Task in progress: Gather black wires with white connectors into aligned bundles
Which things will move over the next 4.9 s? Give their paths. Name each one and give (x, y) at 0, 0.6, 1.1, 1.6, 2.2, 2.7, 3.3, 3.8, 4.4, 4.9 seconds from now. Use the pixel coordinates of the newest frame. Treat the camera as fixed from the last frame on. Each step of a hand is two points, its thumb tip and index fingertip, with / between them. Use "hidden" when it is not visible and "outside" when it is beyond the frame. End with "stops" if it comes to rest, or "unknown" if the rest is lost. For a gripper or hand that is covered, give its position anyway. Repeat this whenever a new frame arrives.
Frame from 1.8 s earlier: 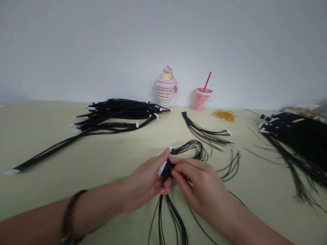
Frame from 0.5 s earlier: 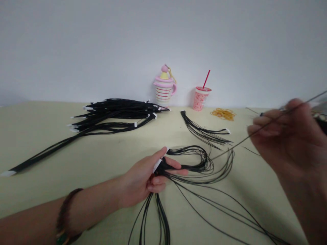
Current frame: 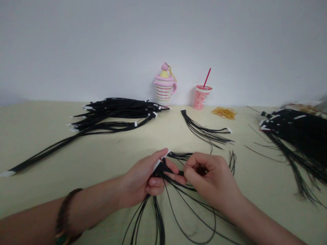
left hand: (169, 151)/(174, 170) (169, 150)/(175, 171) (169, 150)/(175, 171) (170, 150)/(175, 172) (172, 154)/(178, 178) (168, 148)/(175, 166) (164, 146)/(175, 160) (164, 146)/(175, 160) (166, 148)/(172, 166) (167, 149)/(171, 167)
right hand: (186, 171)/(187, 180) (187, 170)/(186, 180) (187, 168)/(188, 179) (184, 170)/(190, 185) (180, 166)/(182, 178) (203, 138)/(201, 148) (180, 174)/(180, 184) (184, 172)/(181, 181) (276, 109)/(272, 108) (189, 171)/(191, 182)

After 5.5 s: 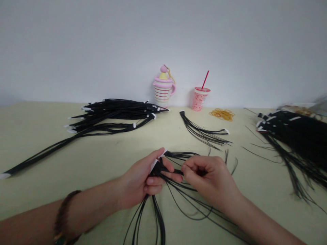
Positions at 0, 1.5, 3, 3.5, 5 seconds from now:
left hand: (166, 151)/(170, 169) (165, 151)/(170, 168) (168, 151)/(176, 169) (164, 149)/(175, 163) (166, 150)/(176, 169)
right hand: (187, 172)/(189, 183) (187, 174)/(187, 185) (202, 143)/(202, 153) (177, 178)/(169, 178) (274, 109)/(274, 109)

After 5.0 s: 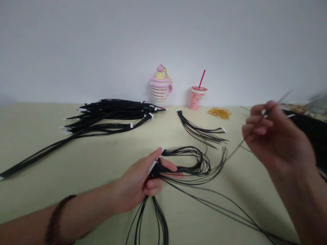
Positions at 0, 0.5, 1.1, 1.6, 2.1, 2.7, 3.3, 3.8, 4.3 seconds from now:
black wire bundle with white connectors: (158, 169) (158, 172) (158, 173) (157, 173) (159, 175) (160, 178) (159, 166) (158, 163) (158, 163)
left hand: (163, 150)/(173, 168) (165, 153)/(170, 175) (165, 153)/(171, 175) (166, 153)/(170, 175) (167, 155)/(170, 178) (169, 156)/(174, 185) (163, 148)/(171, 164) (159, 146)/(170, 159) (158, 146)/(170, 160)
right hand: (266, 108)/(266, 108) (177, 172)/(176, 184) (178, 173)/(178, 185) (178, 172)/(179, 184) (177, 171)/(179, 186) (175, 170)/(177, 185) (198, 142)/(197, 145) (175, 172)/(165, 176) (181, 172)/(176, 174)

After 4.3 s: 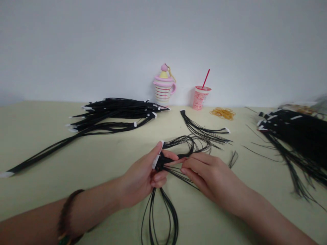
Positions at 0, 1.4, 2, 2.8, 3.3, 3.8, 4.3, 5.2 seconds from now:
black wire bundle with white connectors: (161, 162) (162, 167) (161, 168) (161, 167) (161, 167) (162, 167) (164, 177) (164, 169)
left hand: (162, 145)/(174, 159) (167, 148)/(172, 171) (167, 148)/(173, 171) (167, 148)/(173, 171) (167, 148)/(173, 171) (168, 149)/(173, 172) (172, 155)/(175, 186) (167, 148)/(176, 171)
right hand: (185, 172)/(180, 173) (185, 171)/(184, 182) (186, 171)/(185, 181) (184, 171)/(182, 182) (184, 171)/(182, 180) (185, 170)/(182, 180) (180, 171)/(180, 186) (197, 147)/(192, 143)

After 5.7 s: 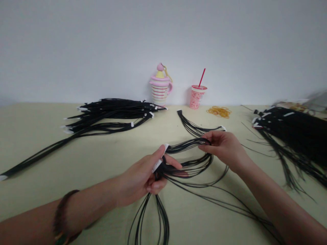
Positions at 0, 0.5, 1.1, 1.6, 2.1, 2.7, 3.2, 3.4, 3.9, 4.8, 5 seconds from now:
left hand: (166, 149)/(180, 168) (162, 145)/(171, 162) (163, 145)/(175, 161) (167, 149)/(173, 165) (168, 155)/(183, 164) (162, 147)/(173, 162) (162, 147)/(170, 168) (163, 148)/(170, 170) (163, 149)/(169, 171) (164, 148)/(170, 171) (166, 150)/(172, 176)
right hand: (199, 146)/(202, 142) (195, 149)/(199, 135) (172, 173)/(168, 174) (167, 176)/(167, 181) (170, 182)/(172, 186) (197, 180)/(193, 185) (252, 113)/(251, 113) (191, 156)/(192, 163) (182, 173)/(183, 183) (182, 171)/(183, 182) (180, 172)/(179, 180)

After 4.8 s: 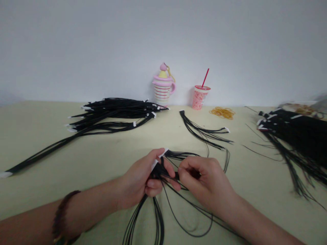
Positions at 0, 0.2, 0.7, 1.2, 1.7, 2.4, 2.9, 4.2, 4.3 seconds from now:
black wire bundle with white connectors: (159, 169) (160, 172) (163, 179) (165, 175) (163, 167) (161, 161) stops
left hand: (166, 149)/(171, 172) (168, 151)/(173, 178) (170, 155)/(176, 189) (169, 153)/(181, 179) (167, 148)/(176, 165) (163, 145)/(172, 158) stops
right hand: (184, 174)/(185, 185) (182, 174)/(180, 182) (179, 174)/(180, 188) (192, 150)/(193, 156) (198, 145)/(200, 148) (204, 175)/(196, 178) (196, 162)/(195, 164) (182, 175)/(169, 172) (183, 174)/(170, 172)

